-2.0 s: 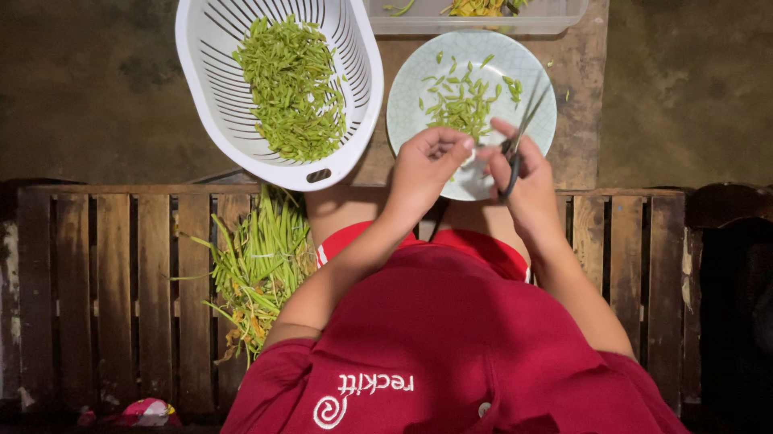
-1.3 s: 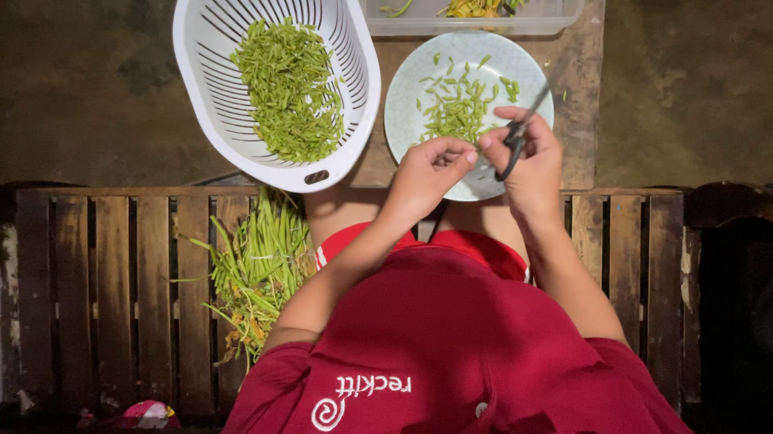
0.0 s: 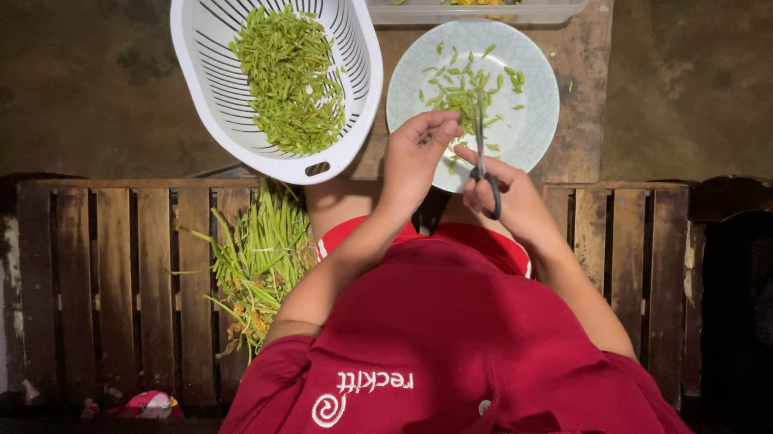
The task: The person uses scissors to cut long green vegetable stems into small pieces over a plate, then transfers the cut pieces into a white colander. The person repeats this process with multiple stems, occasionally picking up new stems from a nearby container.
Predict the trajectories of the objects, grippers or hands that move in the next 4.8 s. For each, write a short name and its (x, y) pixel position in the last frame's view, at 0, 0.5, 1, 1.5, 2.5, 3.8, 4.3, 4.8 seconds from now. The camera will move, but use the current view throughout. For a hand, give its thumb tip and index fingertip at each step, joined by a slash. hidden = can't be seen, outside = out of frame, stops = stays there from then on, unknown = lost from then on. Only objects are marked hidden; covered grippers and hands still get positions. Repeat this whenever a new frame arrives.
black-handled scissors: (481, 163) (489, 158) (574, 120) (571, 145) (553, 135) hidden (457, 160) (457, 160)
pale blue plate: (472, 106) (472, 106) (473, 109) (483, 123) (455, 146) (403, 17) (343, 55) (334, 46)
small batch of chopped green stems: (464, 99) (464, 99) (461, 107) (468, 124) (443, 148) (365, 33) (300, 45) (292, 69)
left hand: (454, 127)/(457, 119) (462, 137)/(452, 118) (410, 148)/(417, 106) (414, 146)/(414, 121) (392, 172)/(381, 140) (340, 216)/(317, 170) (361, 120)/(331, 39) (305, 131)/(305, 103)
right hand: (475, 185)/(457, 149) (489, 168)/(459, 155) (544, 129)/(570, 106) (554, 148)/(586, 115) (561, 145)/(570, 140) (492, 9)/outside (421, 36)/outside (407, 28)/outside

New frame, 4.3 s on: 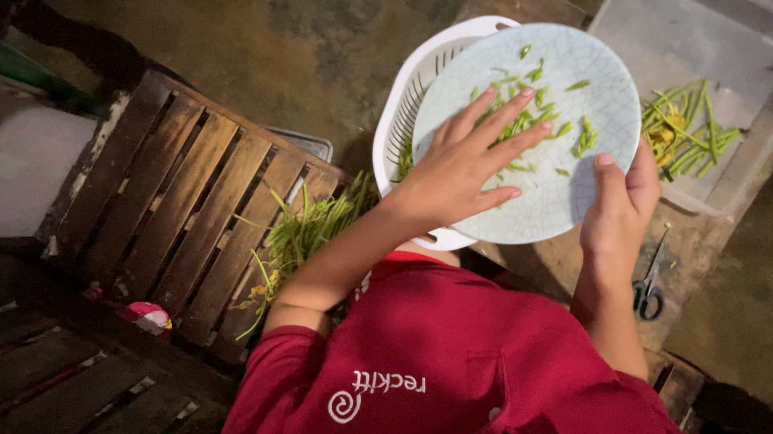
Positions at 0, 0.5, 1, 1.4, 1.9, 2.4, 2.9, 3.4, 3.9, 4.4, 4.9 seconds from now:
pale blue plate: (527, 133) (528, 123) (563, 116) (539, 128) (580, 122) (558, 123) (554, 119) (590, 115) (610, 147) (604, 268) (567, 235)
small batch of chopped green stems: (517, 115) (495, 126) (538, 113) (505, 111) (472, 110) hidden hidden hidden hidden hidden hidden
left hand: (517, 193)/(547, 126) (454, 170)/(470, 150) (495, 146)/(497, 92) (563, 171)/(584, 103) (465, 145)/(479, 129) (455, 129)/(468, 120) (456, 153)/(475, 138) (425, 149)/(428, 110) (482, 162)/(474, 107) (521, 256)/(532, 228) (510, 248)/(519, 214)
right hand: (605, 157)/(617, 122) (602, 147)/(609, 120) (618, 164)/(654, 130) (597, 175)/(627, 140) (634, 180)/(673, 143) (620, 191)/(652, 156) (617, 184)/(652, 147) (652, 164)/(687, 134) (696, 211)/(716, 173) (672, 317)/(679, 304) (631, 281)/(651, 273)

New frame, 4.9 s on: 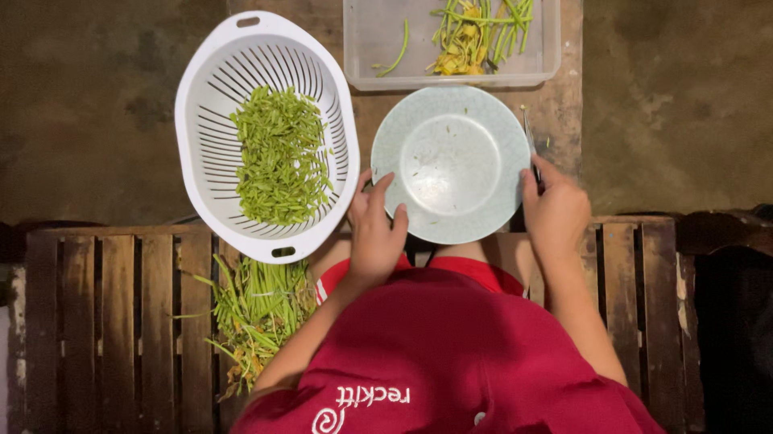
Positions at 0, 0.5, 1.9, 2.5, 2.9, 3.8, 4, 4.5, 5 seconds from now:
black-handled scissors: (531, 157) (531, 157) (531, 157) (531, 157) (531, 157) (533, 152) (538, 159) (538, 181) (479, 189)
long green stem: hidden hidden outside outside (491, 40) (430, 167) (434, 172) (440, 192) (451, 186)
left hand: (401, 206)/(388, 173) (467, 144)/(476, 122) (426, 120)/(436, 107) (431, 156)/(445, 141) (427, 173)/(429, 148) (427, 168)/(431, 165) (431, 175)/(436, 171) (436, 192)/(442, 189) (448, 185)/(454, 182)
right hand: (524, 173)/(536, 155) (547, 66)/(547, 46) outside outside unknown

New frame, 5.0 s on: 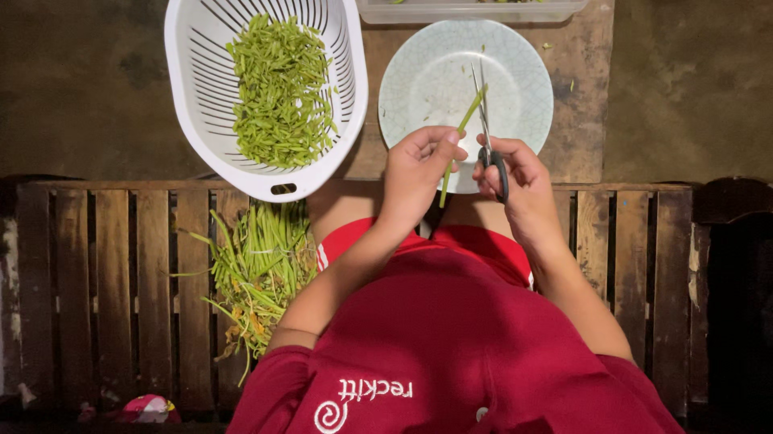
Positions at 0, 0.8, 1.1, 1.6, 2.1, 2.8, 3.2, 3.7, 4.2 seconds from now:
black-handled scissors: (487, 142) (485, 151) (483, 149) (483, 156) (500, 119) (482, 156) (485, 150) (487, 156) (490, 159)
long green stem: (457, 140) (451, 148) (452, 149) (451, 150) (457, 168) (454, 138) stops
right hand: (489, 169)/(484, 142) (483, 170)/(477, 151) (481, 171)/(477, 151) (482, 175)/(475, 157) (482, 143)/(493, 119) (484, 173)/(472, 156) (482, 171)/(477, 153) (483, 174)/(478, 159) (487, 173)/(480, 162)

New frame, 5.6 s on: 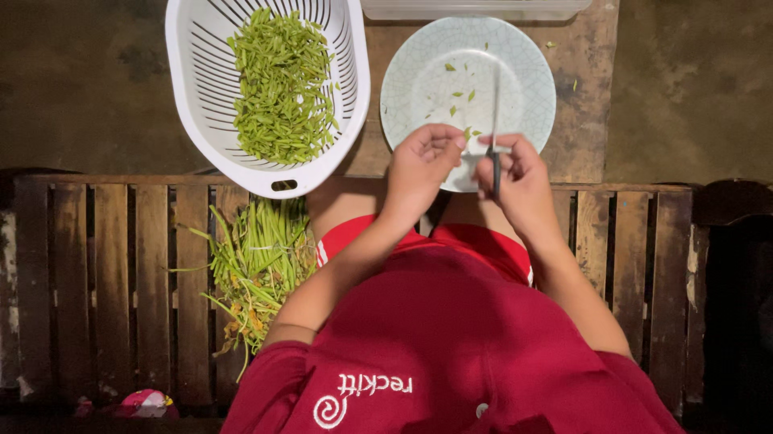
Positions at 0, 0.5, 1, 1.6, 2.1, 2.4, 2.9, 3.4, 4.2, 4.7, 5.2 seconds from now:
black-handled scissors: (494, 142) (505, 120) (492, 138) (482, 154) (480, 160) (483, 161) (484, 159) (479, 161) (503, 128) (489, 148) (484, 158)
long green stem: (460, 142) (469, 143) (460, 116) (467, 117) (467, 116) (466, 116) (452, 119) (464, 118) (469, 134) (469, 116) (467, 120)
left hand: (462, 145)/(463, 138) (464, 156)/(466, 147) (453, 138)/(455, 135) (459, 133)/(461, 131) (461, 131)/(464, 131) (460, 130)/(463, 131) (445, 125)/(455, 111) (459, 130)/(461, 133) (461, 140)/(463, 137) (457, 132)/(464, 134) (455, 132)/(462, 137)
right hand: (478, 164)/(482, 143) (477, 143)/(495, 114) (494, 155)/(475, 127) (475, 174)/(470, 139) (476, 181)/(465, 145) (483, 180)/(465, 146) (482, 176)/(471, 143) (469, 184)/(467, 144) (476, 149)/(484, 117) (493, 169)/(471, 134) (476, 180)/(468, 144)

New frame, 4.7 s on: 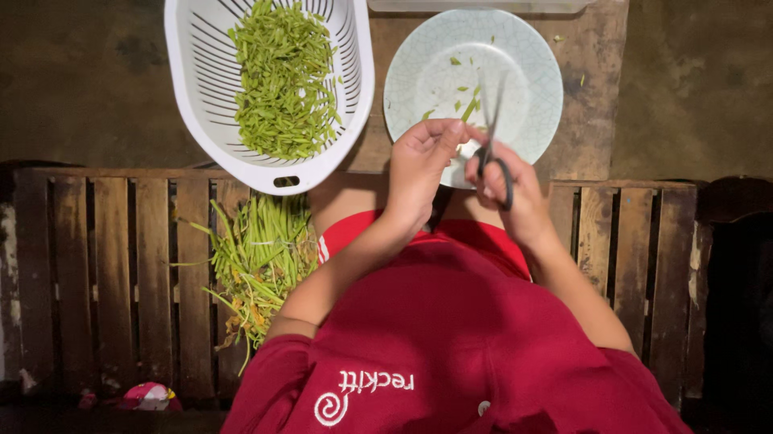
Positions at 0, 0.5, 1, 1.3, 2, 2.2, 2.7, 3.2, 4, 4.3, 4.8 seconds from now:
black-handled scissors: (489, 145) (484, 154) (473, 164) (474, 164) (478, 161) (488, 153) (505, 115) (542, 71) (534, 83) (519, 98) (495, 139)
long green stem: (469, 111) (466, 115) (463, 120) (460, 120) (463, 133) hidden hidden hidden hidden hidden hidden
thin green stem: hidden hidden hidden hidden hidden hidden outside outside (550, 3) outside (482, 107)
left hand: (456, 128)/(463, 129) (454, 128)/(461, 132) (456, 130)/(460, 134) (455, 127)/(457, 133) (461, 140)/(452, 134) (464, 118)/(457, 102) (473, 93)/(455, 84) outside outside outside (460, 134)/(462, 125)
right hand: (494, 166)/(470, 129) (476, 176)/(467, 140) (466, 182)/(459, 144) (463, 186)/(459, 149) (473, 179)/(458, 154) (483, 173)/(470, 145) (501, 131)/(487, 110) (531, 82)/(526, 65) (518, 102)/(517, 76) (507, 125)/(505, 86) (489, 158)/(480, 129)

